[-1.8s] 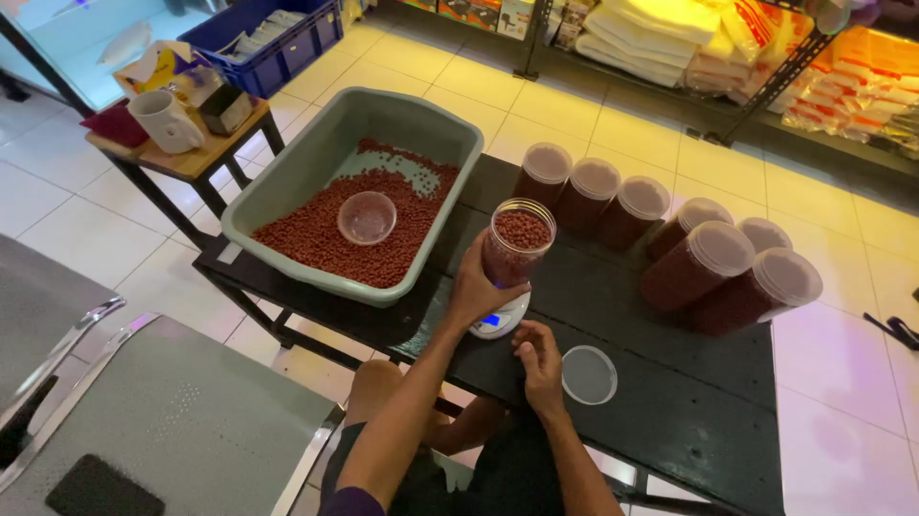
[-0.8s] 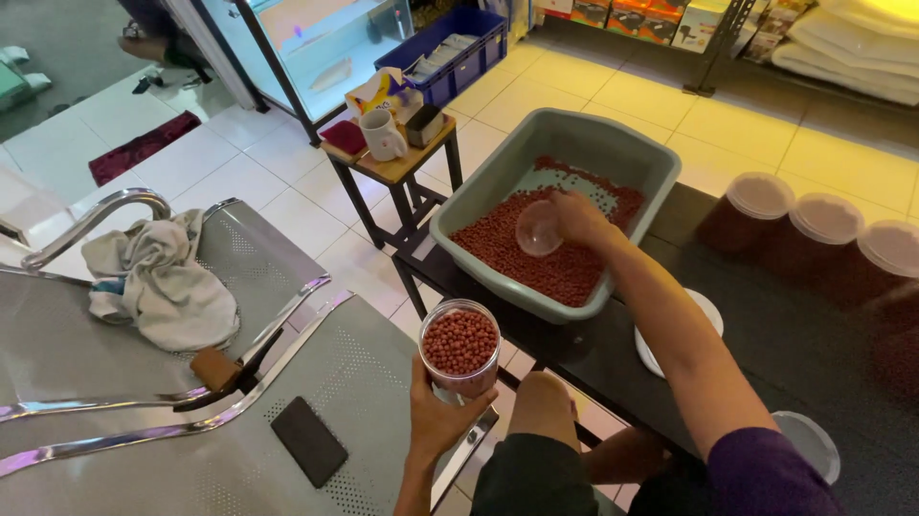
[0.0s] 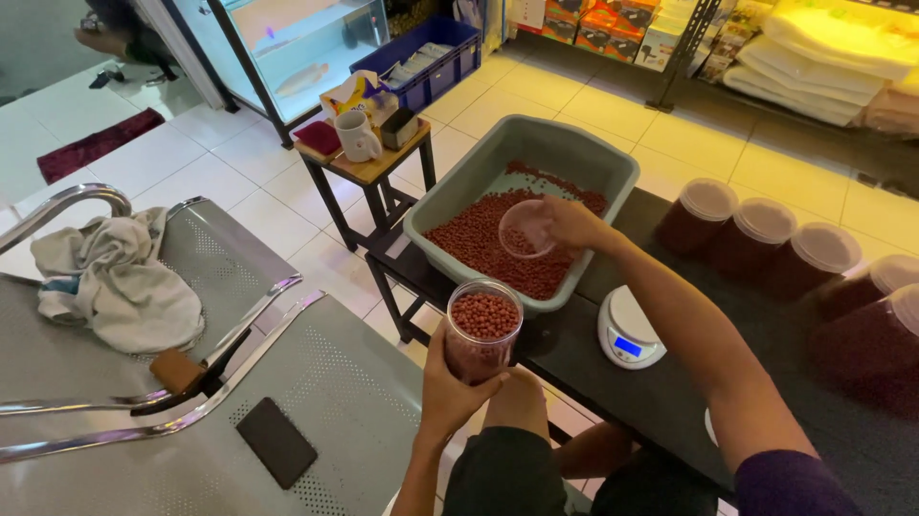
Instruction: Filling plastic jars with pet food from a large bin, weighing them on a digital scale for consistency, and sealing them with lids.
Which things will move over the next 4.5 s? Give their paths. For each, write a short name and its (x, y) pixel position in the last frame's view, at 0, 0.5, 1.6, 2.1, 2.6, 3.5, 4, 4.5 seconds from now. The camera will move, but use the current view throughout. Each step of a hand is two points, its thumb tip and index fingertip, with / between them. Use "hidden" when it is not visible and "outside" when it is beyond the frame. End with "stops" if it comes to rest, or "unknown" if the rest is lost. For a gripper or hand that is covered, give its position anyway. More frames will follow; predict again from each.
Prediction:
open clear jar of red pellets: (481, 333) (504, 328) (566, 332) (678, 289) (679, 285) (676, 285) (676, 285) (635, 307)
small clear plastic scoop cup: (527, 231) (530, 254) (523, 242) stops
left hand: (507, 375)/(452, 314) (532, 376)/(473, 302) (586, 390)/(533, 305) (686, 336)/(651, 259) (676, 348)/(634, 252) (580, 324)/(573, 342) (656, 344)/(604, 265) (658, 368)/(600, 283)
right hand: (548, 226)/(541, 210) (555, 242)/(526, 208) (554, 251)/(552, 216) (654, 319)/(697, 256) (662, 325)/(721, 254) (648, 387)/(653, 420) (663, 375)/(659, 373) (714, 344)/(674, 306)

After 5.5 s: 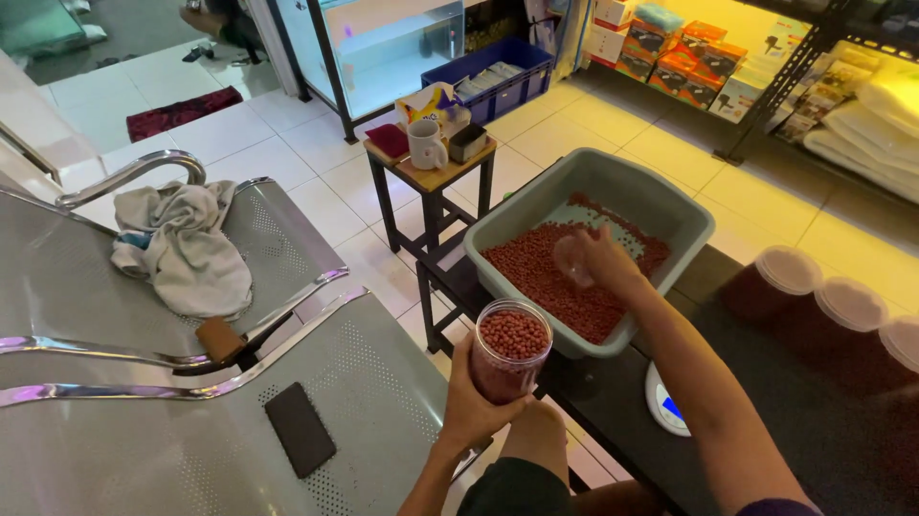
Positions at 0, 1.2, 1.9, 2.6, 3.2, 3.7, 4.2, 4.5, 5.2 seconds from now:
open clear jar of red pellets: (508, 354) (541, 344) (550, 349) (611, 358) (724, 344) (726, 357) stops
small clear plastic scoop cup: (577, 258) (571, 285) (574, 291) (553, 268) stops
left hand: (532, 398)/(483, 326) (564, 399)/(513, 321) (576, 407)/(522, 323) (636, 427)/(589, 329) (741, 409)/(714, 316) (734, 423)/(697, 311) (624, 359)/(617, 387) (629, 364)/(620, 389) (715, 416)/(675, 328)
right hand: (588, 259)/(577, 230) (608, 282)/(577, 241) (598, 296)/(586, 291) (659, 392)/(663, 309) (712, 393)/(742, 342) (718, 407)/(786, 349) (707, 455)/(697, 487) (711, 456)/(700, 487) (732, 427)/(788, 397)

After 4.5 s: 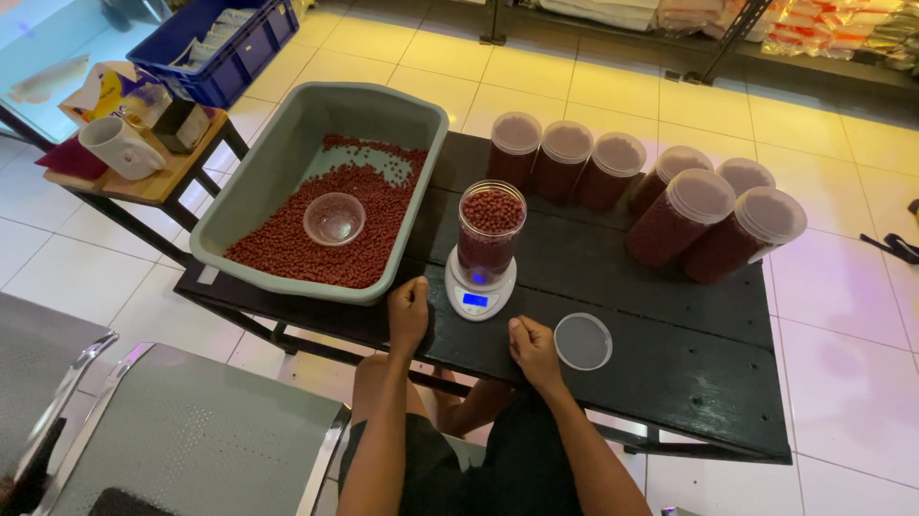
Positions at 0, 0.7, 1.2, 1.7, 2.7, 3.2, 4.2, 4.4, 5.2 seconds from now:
open clear jar of red pellets: (490, 231) (490, 231) (416, 289) (269, 362) (269, 347) (292, 329) (303, 326) (296, 325) (340, 309)
small clear plastic scoop cup: (333, 219) (333, 219) (333, 219) (329, 213) (333, 223) (316, 203) (299, 232) (294, 220) (322, 217)
left hand: (422, 277)/(424, 302) (487, 287)/(430, 229) (449, 332)/(370, 279) (294, 394)/(215, 359) (292, 381)/(216, 345) (318, 368)/(240, 325) (332, 363)/(254, 317) (325, 367)/(248, 321) (370, 359)/(291, 295)
right hand: (511, 317)/(511, 346) (513, 286)/(538, 241) (467, 300)/(451, 273) (326, 202)/(336, 164) (342, 213)/(333, 203) (323, 195)/(304, 172) (309, 225)/(292, 197) (300, 226)/(286, 203) (378, 368)/(358, 256)

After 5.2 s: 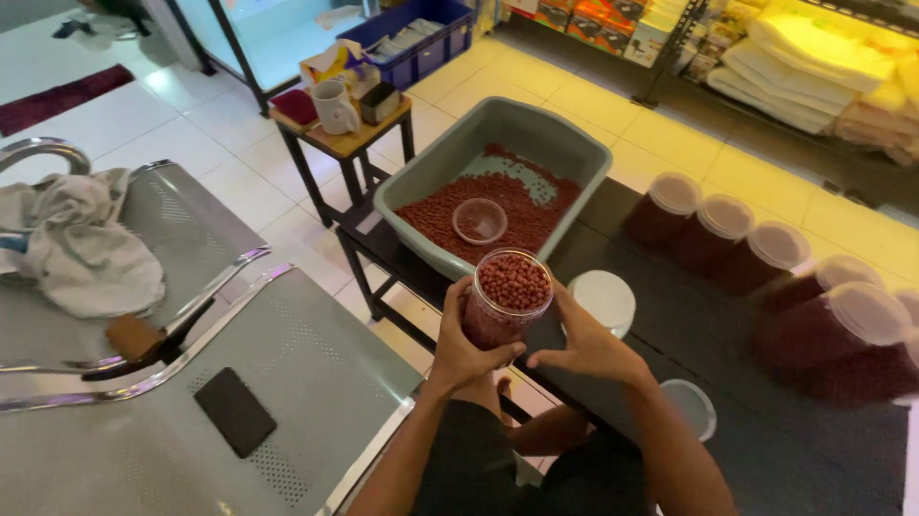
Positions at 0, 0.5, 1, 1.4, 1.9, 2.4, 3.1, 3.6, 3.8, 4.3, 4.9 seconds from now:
open clear jar of red pellets: (505, 301) (631, 277) (635, 270) (637, 265) (637, 265) (637, 265) (637, 265) (621, 262) (591, 247) (577, 237) (587, 236)
left hand: (524, 353)/(474, 274) (640, 324)/(609, 246) (647, 312)/(621, 240) (570, 282)/(570, 277) (560, 295)/(556, 303) (560, 297)/(557, 305) (651, 300)/(590, 218) (648, 301)/(595, 233) (622, 275)/(568, 221) (602, 233)/(553, 208) (626, 250)/(558, 212)
right hand: (523, 364)/(537, 262) (630, 319)/(676, 248) (633, 307)/(674, 246) (646, 331)/(627, 334) (633, 339)/(619, 342) (633, 341)/(619, 345) (621, 299)/(697, 262) (591, 307)/(662, 250) (577, 294)/(629, 225) (575, 275)/(598, 195) (579, 277)/(618, 204)

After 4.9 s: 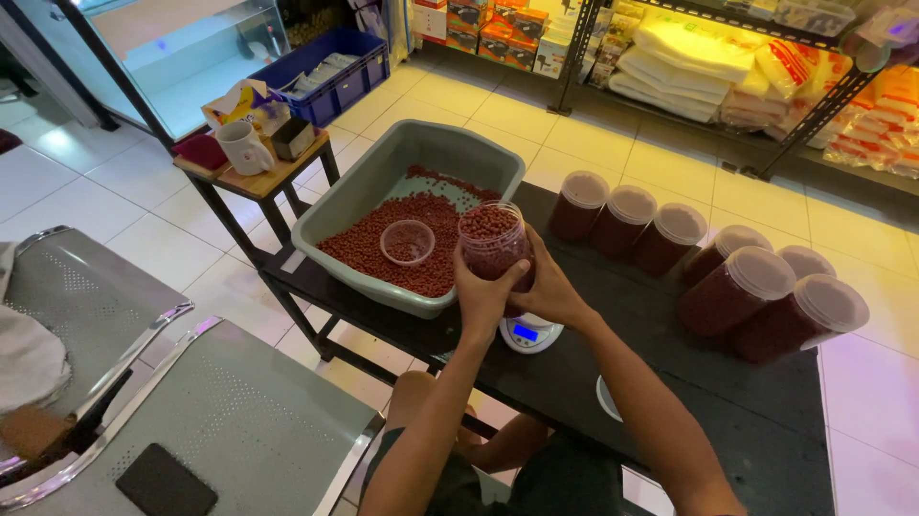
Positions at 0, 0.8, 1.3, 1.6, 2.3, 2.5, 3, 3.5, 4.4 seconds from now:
open clear jar of red pellets: (497, 254) (554, 261) (552, 263) (551, 268) (551, 268) (551, 268) (551, 268) (521, 266) (482, 253)
left hand: (529, 264)/(464, 234) (579, 301)/(531, 231) (568, 299)/(519, 229) (483, 302)/(487, 305) (477, 320)/(473, 330) (477, 320)/(473, 331) (564, 306)/(514, 240) (549, 296)/(501, 240) (497, 246)/(457, 231)
right hand: (492, 297)/(520, 218) (534, 298)/(582, 238) (545, 302)/(595, 243) (575, 327)/(567, 323) (564, 341)/(557, 338) (564, 342)/(557, 340) (531, 336)/(585, 300) (510, 314)/(558, 255) (488, 298)/(502, 225)

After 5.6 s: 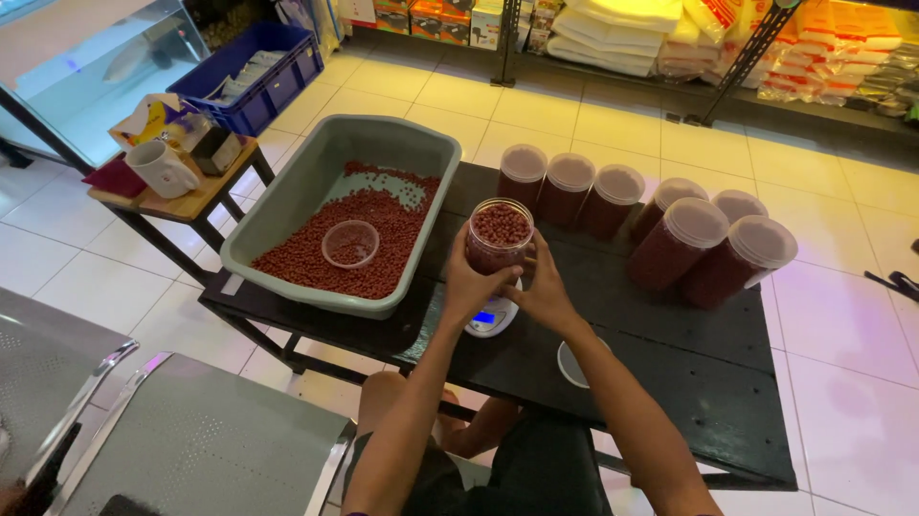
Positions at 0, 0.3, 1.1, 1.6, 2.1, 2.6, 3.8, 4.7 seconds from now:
open clear jar of red pellets: (498, 242) (499, 246) (500, 251) (500, 251) (500, 251) (501, 247) (532, 349) (532, 346)
left hand: (523, 273)/(473, 217) (523, 277)/(473, 220) (429, 322)/(426, 334) (432, 322)/(430, 334) (446, 307)/(430, 291) (523, 288)/(477, 220) (550, 406)/(502, 318) (549, 402)/(506, 321)
right hand: (497, 287)/(529, 224) (499, 288)/(529, 227) (527, 323)/(526, 315) (528, 325)/(525, 316) (518, 320)/(536, 293) (482, 282)/(523, 217) (562, 386)/(612, 321) (576, 395)/(623, 321)

